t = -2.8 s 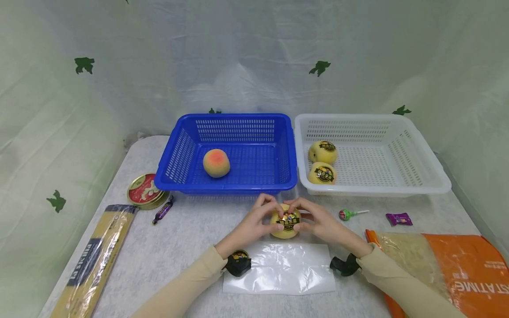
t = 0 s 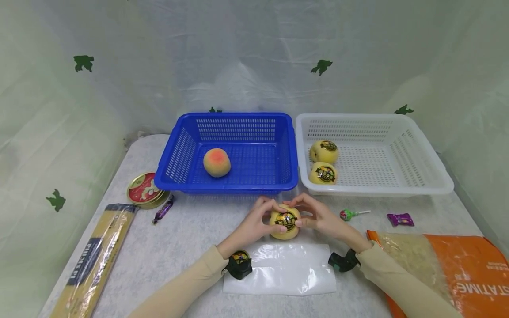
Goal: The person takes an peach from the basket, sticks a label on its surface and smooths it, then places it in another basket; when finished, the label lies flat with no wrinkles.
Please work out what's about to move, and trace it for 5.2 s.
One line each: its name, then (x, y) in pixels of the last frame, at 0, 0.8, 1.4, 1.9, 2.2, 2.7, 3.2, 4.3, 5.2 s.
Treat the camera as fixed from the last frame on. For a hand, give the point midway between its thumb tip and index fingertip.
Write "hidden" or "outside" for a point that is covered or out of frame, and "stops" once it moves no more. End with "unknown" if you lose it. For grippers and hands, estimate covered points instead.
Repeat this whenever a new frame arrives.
yellow peach: (285, 223) (284, 224) (284, 224) (284, 226) (284, 226) (319, 203) (352, 168) (355, 177) (355, 177)
black and gold label: (286, 221) (286, 224) (286, 223) (287, 225) (286, 225) (320, 202) (357, 164) (361, 176) (361, 176)
left hand: (278, 221) (277, 214) (278, 222) (277, 217) (284, 222) (318, 201) (356, 164) (342, 160) (208, 187)
right hand: (286, 214) (285, 212) (284, 220) (284, 220) (317, 207) (378, 189) (381, 188) (381, 188) (329, 163)

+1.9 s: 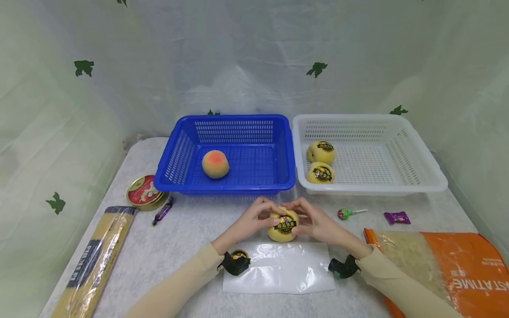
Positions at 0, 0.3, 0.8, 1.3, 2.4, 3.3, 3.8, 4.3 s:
yellow peach: (282, 225) (282, 226) (316, 202) (348, 167) (351, 176) stops
black and gold label: (285, 224) (284, 225) (316, 201) (352, 163) (357, 175) stops
left hand: (275, 217) (282, 221) (315, 200) (352, 163) (338, 159) (206, 187) (195, 184) (195, 183)
right hand: (283, 219) (314, 206) (374, 188) (377, 186) (376, 187) (326, 162) (245, 140) (204, 142)

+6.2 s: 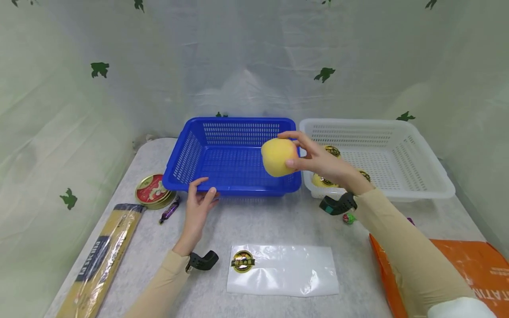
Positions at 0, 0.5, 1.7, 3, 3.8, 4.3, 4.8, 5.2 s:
yellow peach with a pink blush: (279, 157) (292, 211) (287, 227) (288, 223) (288, 227) stops
black and gold label: (243, 261) (243, 261) (243, 261) (256, 263) (288, 226) stops
left hand: (203, 184) (203, 184) (228, 231) (238, 260) (276, 225) (281, 226) (277, 223) (277, 219)
right hand: (276, 150) (288, 202) (279, 222) (253, 260) (286, 221) (286, 227) (286, 224) (288, 220)

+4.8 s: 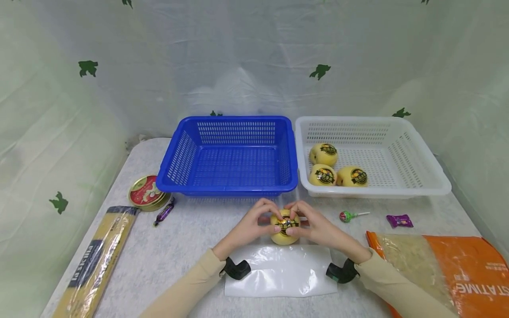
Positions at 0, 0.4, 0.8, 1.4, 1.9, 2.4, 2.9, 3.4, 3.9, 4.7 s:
left hand: (274, 224) (273, 219) (274, 218) (283, 224) (281, 225) (277, 220) (274, 217) (281, 227) (273, 217) (292, 226)
right hand: (283, 224) (285, 220) (282, 214) (283, 212) (285, 217) (284, 220) (284, 223) (285, 219) (283, 216) (356, 193)

